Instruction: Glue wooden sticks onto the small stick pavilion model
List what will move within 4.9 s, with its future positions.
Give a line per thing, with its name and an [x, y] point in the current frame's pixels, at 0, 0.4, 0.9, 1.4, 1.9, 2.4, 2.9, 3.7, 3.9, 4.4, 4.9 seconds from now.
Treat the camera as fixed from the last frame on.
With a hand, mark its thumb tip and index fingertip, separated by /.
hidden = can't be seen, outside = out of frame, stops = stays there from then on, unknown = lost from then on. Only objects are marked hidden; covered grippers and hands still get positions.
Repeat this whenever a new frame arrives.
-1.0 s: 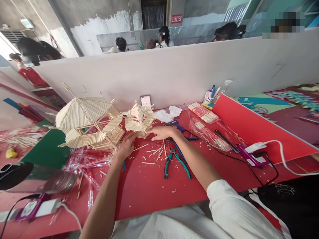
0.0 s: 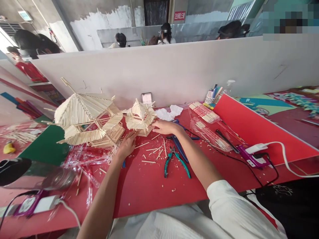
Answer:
left hand: [134, 140]/[139, 131] [133, 140]/[139, 131] [133, 140]/[139, 131] [134, 139]/[139, 131] [134, 139]/[139, 132] [135, 140]/[140, 132] [125, 137]/[127, 131] [131, 143]/[136, 137] [133, 144]/[138, 140] [134, 147]/[137, 147] [137, 146]/[138, 148]
right hand: [154, 131]/[149, 130] [152, 130]/[147, 130] [151, 129]/[148, 130] [163, 121]/[159, 122] [156, 127]/[154, 128] [148, 128]/[147, 127] [151, 125]/[147, 122] [152, 124]/[147, 122] [152, 124]/[147, 122] [161, 133]/[160, 134] [156, 147]/[156, 149]

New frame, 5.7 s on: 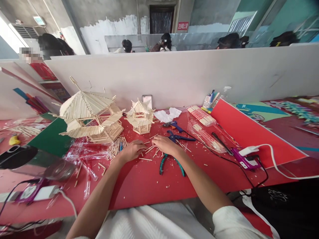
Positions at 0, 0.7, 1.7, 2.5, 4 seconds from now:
long wooden stick: [148, 142] [148, 142] [146, 143] [144, 144] [139, 141]
left hand: [143, 149]/[149, 149] [148, 152]/[153, 151] [140, 146]/[146, 145] [136, 145]/[138, 146] [140, 146]/[140, 147]
right hand: [156, 145]/[155, 147] [156, 142]/[153, 143] [156, 143]/[154, 145] [155, 143]/[154, 146] [148, 145]/[145, 144]

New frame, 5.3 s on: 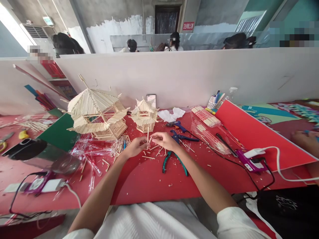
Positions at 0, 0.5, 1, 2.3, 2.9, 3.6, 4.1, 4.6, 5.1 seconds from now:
left hand: [152, 145]/[150, 146] [153, 144]/[152, 145] [154, 144]/[153, 145] [157, 146]/[152, 145] [158, 147]/[153, 147] [156, 145]/[154, 145] stops
right hand: [153, 140]/[151, 138] [151, 140]/[150, 140] [151, 141]/[151, 140] [150, 141]/[152, 138] [150, 141]/[153, 138] [151, 139]/[153, 137] [152, 139]/[153, 135] [173, 140]/[180, 133] [178, 137]/[179, 134]

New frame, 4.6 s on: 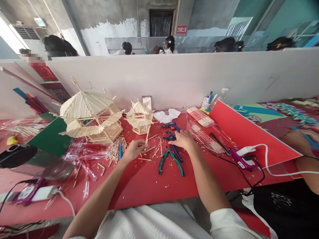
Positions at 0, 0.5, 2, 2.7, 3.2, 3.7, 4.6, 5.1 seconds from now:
dark blue cutting pliers: [172, 138] [173, 135] [155, 141] [154, 142] [154, 142] [164, 130] [150, 144] [148, 143]
long wooden stick: [148, 135] [147, 134] [150, 137] [150, 137] [150, 138] [158, 128] hidden hidden
left hand: [151, 146]/[147, 147] [150, 146]/[147, 147] [153, 150]/[149, 150] [153, 150]/[149, 150] [153, 150]/[149, 150] [148, 146]/[146, 148] [148, 148]/[150, 138] [145, 147]/[148, 139]
right hand: [169, 141]/[175, 134] [173, 138]/[174, 134] [157, 143]/[157, 145] [156, 143]/[159, 148] [156, 143]/[160, 146] [165, 133]/[166, 136] [151, 146]/[157, 147] [150, 145]/[155, 146]

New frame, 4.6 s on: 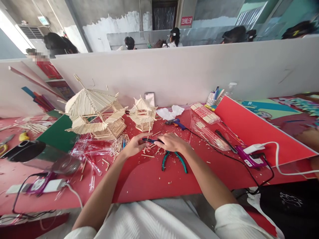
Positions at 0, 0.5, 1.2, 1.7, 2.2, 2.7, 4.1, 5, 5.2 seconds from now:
dark blue cutting pliers: [153, 141] [151, 140] [152, 140] [151, 140] [170, 127] [174, 132] [184, 133] stops
left hand: [151, 144]/[153, 135] [149, 144]/[151, 136] [149, 143]/[152, 137] [149, 143]/[153, 137] [148, 141]/[153, 139] [152, 144]/[159, 142] [153, 138]/[153, 138] [150, 136]/[153, 135] [154, 137]/[154, 137]
right hand: [154, 142]/[160, 144] [153, 141]/[158, 142] [153, 142]/[158, 141] [154, 142]/[159, 139] [170, 131]/[177, 130] [170, 134]/[177, 131] [158, 132]/[157, 133] [160, 131]/[161, 128] [157, 132]/[158, 129]

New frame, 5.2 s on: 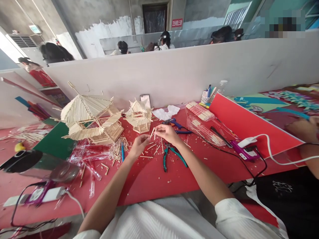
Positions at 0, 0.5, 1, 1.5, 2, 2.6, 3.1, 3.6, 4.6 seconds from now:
dark blue cutting pliers: [179, 131] [179, 131] [179, 131] [179, 131] [179, 131] [179, 131] [179, 131] [169, 132] [156, 136]
short wooden stick: [152, 133] [153, 134] [153, 133] [153, 134] [151, 137] [150, 138] stops
right hand: [154, 133]/[155, 130] [152, 134]/[153, 130] [152, 134]/[153, 131] [152, 135]/[152, 132] [150, 137]/[151, 133] [149, 138]/[150, 134] [149, 138]/[150, 135] [166, 134]/[169, 128] [162, 138]/[159, 137]

